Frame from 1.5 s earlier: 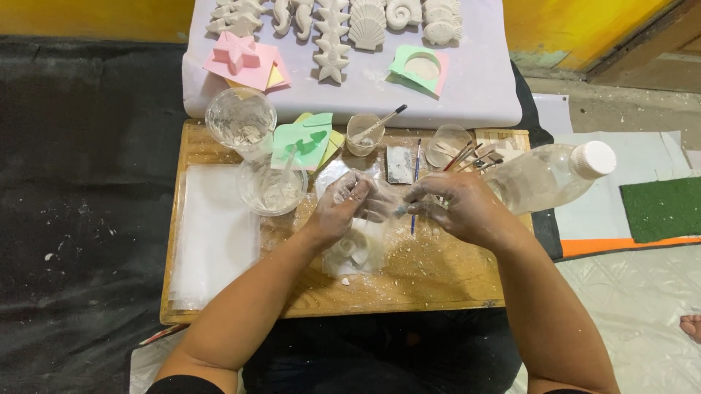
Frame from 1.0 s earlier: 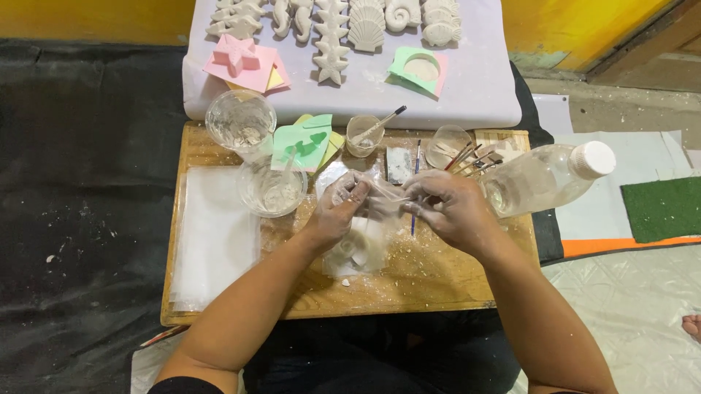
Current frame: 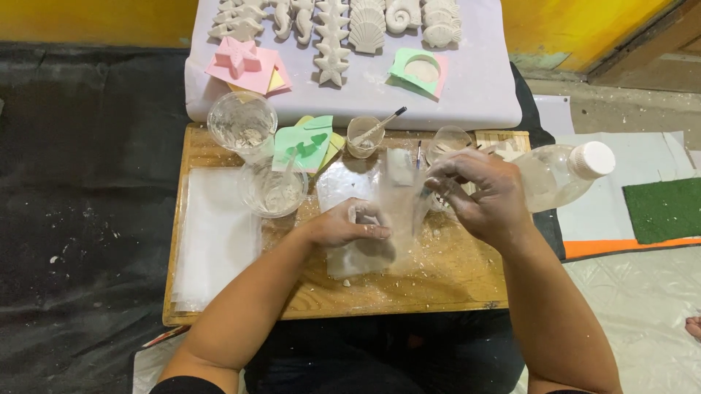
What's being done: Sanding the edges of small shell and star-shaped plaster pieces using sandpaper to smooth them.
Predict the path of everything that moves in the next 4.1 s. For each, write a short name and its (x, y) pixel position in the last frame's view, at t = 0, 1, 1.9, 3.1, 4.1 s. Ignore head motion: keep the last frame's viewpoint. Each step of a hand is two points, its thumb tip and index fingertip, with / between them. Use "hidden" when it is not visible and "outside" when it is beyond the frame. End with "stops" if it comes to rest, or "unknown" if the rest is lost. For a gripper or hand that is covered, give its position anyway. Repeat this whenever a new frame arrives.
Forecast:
clear plastic bag: (396, 213) (395, 203) (389, 176) (399, 168) (390, 199)
plaster spiral shell: (368, 219) (367, 235) (367, 213) (370, 213) (369, 222)
small blue paint pot: hidden (389, 233) (390, 219) (390, 216) (385, 233)
pale wooden paintbrush: hidden hidden hidden (473, 166) (520, 132)
left hand: (391, 242)/(389, 235) (387, 232)/(390, 227) (382, 231)/(380, 213) (386, 204)/(391, 192) (370, 210)/(382, 213)
right hand: (428, 180)/(427, 179) (437, 158)/(437, 161) (438, 154)/(440, 150) (485, 160)/(492, 132) (596, 122)/(595, 136)

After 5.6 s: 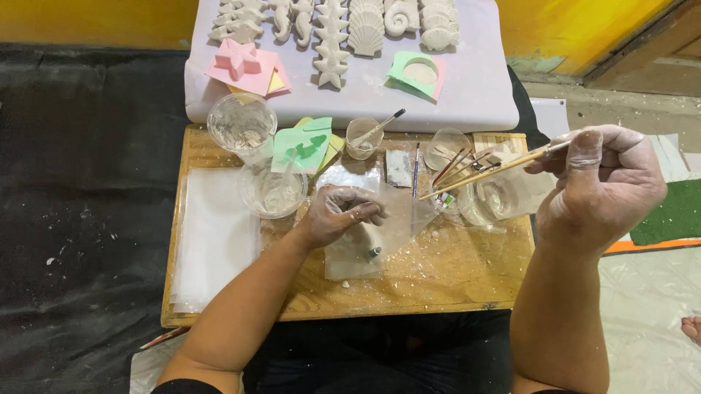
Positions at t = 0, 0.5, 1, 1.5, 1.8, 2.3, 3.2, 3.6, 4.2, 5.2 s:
clear plastic bag: (392, 224) (394, 224) (393, 225) (390, 226) (390, 223) (391, 220) (406, 192) (392, 181) (597, 44) (502, 51)
plaster spiral shell: (367, 238) (367, 238) (367, 239) (365, 239) (365, 237) (364, 236) (369, 223) (371, 223) (529, 122) (496, 82)
small blue paint pot: (375, 252) (375, 254) (375, 254) (374, 254) (375, 251) (373, 250) (385, 232) (396, 232) (575, 137) hidden
pale wooden paintbrush: (495, 170) (496, 174) (490, 180) (412, 218) (407, 225) (407, 228) (418, 202) (415, 193) (675, 38) (514, 43)
left hand: (374, 212)/(380, 210) (375, 212)/(382, 209) (375, 213)/(382, 211) (378, 207)/(382, 206) (375, 203)/(379, 202) (374, 204)/(378, 204) (379, 202)/(383, 217) (375, 194)/(388, 198) (376, 198)/(400, 180) (395, 198)/(402, 178)
right hand: (589, 128)/(580, 138) (585, 130)/(578, 140) (568, 128)/(562, 141) (424, 188)/(428, 186) (413, 211)/(418, 213) (414, 236)/(414, 228) (415, 201)/(442, 155) (368, 237)/(371, 224) (524, 138)/(517, 137) (499, 80)/(494, 90)

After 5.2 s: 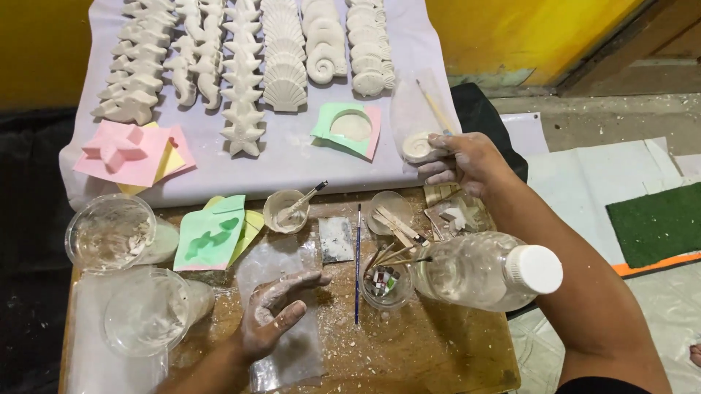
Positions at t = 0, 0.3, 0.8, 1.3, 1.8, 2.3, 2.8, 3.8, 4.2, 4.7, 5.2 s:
clear bottle with white cap: (473, 269) (473, 269) (473, 269) (473, 269) (473, 269) (472, 273) (479, 258) (488, 256) stops
plastic cup of brushes and paints: (384, 282) (384, 282) (384, 282) (384, 282) (384, 282) (384, 282) (384, 282) (392, 295) (387, 292) stops
left hand: (306, 307)/(316, 278) (307, 311)/(317, 275) (302, 315)/(310, 282) (276, 286)/(249, 265) (285, 299)/(282, 289) (288, 304)/(280, 287) (291, 301)/(283, 285) (284, 302)/(274, 287) (282, 297)/(274, 278) (269, 287)/(275, 279) (269, 290)/(269, 292)
right hand: (429, 139)/(427, 148) (427, 137)/(422, 143) (435, 140)/(435, 156) (545, 290)/(542, 299) (427, 336)/(434, 347) (403, 312)/(458, 299) (404, 299)/(455, 286) (370, 301)/(389, 293) (356, 330)/(388, 317) (289, 300)/(295, 277) (284, 236)/(289, 231)

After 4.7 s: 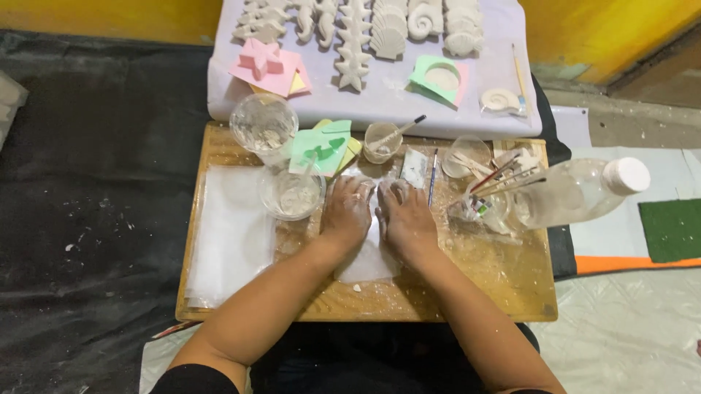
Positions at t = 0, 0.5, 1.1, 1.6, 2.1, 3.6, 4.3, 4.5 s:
plaster star: (352, 72) (352, 72) (352, 72) (346, 70) (344, 71) (392, 197) (375, 176) (371, 176)
left hand: (365, 196)/(368, 193) (376, 191)/(373, 195) (366, 204)/(364, 193) (374, 198)/(371, 180) (373, 201)/(368, 182) (401, 215)/(396, 215) (380, 190)/(371, 180) (384, 188)/(371, 171)
right hand: (380, 211)/(384, 195) (398, 145)/(400, 143) (351, 82)/(359, 44) (356, 84)/(352, 49) (351, 83)/(345, 57) (409, 201)/(405, 183) (426, 233)/(422, 227) (407, 204)/(414, 195)

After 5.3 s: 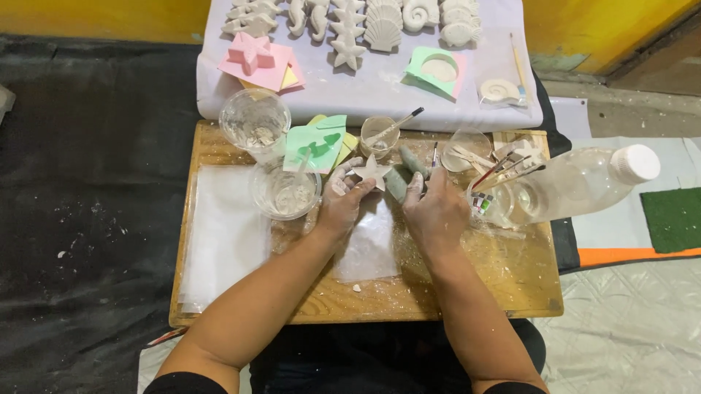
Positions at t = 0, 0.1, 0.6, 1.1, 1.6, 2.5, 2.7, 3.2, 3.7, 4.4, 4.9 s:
folded gray sandpaper: (407, 172) (411, 169) (424, 172) (436, 173) (438, 190) (427, 186) (422, 181) (428, 184) (433, 179) stops
left hand: (377, 184)/(364, 166) (374, 182)/(360, 165) (368, 187)/(357, 165) (363, 169)/(372, 172) (364, 188)/(366, 175) (349, 165)/(364, 163) (351, 170)/(367, 167) (349, 173)/(371, 168) (354, 172)/(379, 169) (358, 171)/(386, 167) (359, 170)/(386, 164)
right hand: (414, 180)/(425, 188) (419, 174)/(427, 180) (439, 182)/(429, 188) (439, 197)/(438, 180) (436, 192)/(440, 187) (421, 184)/(422, 175) (416, 184)/(424, 178) (412, 186)/(421, 184) (423, 177)/(431, 177) (417, 178)/(436, 169) (429, 176)/(438, 168)

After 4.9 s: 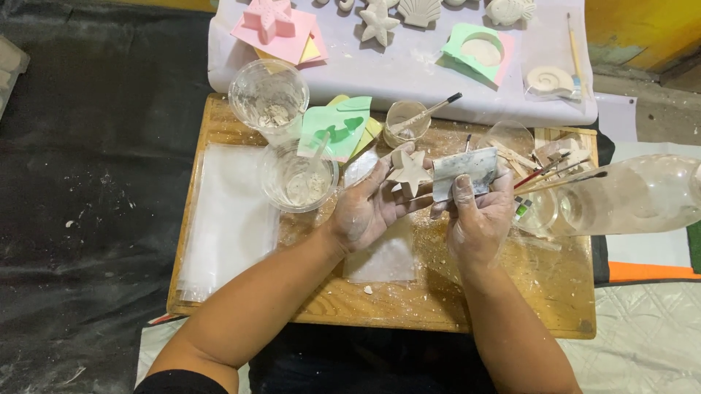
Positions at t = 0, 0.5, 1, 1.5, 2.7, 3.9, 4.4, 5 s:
plaster star: (411, 172) (406, 178) (408, 183) (403, 178) (399, 177) (398, 189) stops
folded gray sandpaper: (464, 173) (459, 175) (460, 174) (458, 181) (454, 187) (463, 174) (459, 177) (456, 179)
left hand: (381, 161)/(413, 156) (389, 177)/(413, 171) (394, 179)/(409, 175) (401, 172)/(413, 162) (410, 179)/(411, 162) (389, 176)/(410, 179) (383, 177)/(402, 177) (378, 176)/(391, 178)
right hand: (465, 175)/(476, 165) (461, 175)/(469, 173) (461, 168)/(473, 172) (446, 186)/(473, 167) (444, 179)/(451, 182) (441, 177)/(453, 175) (435, 177)/(448, 178) (429, 178)/(443, 177)

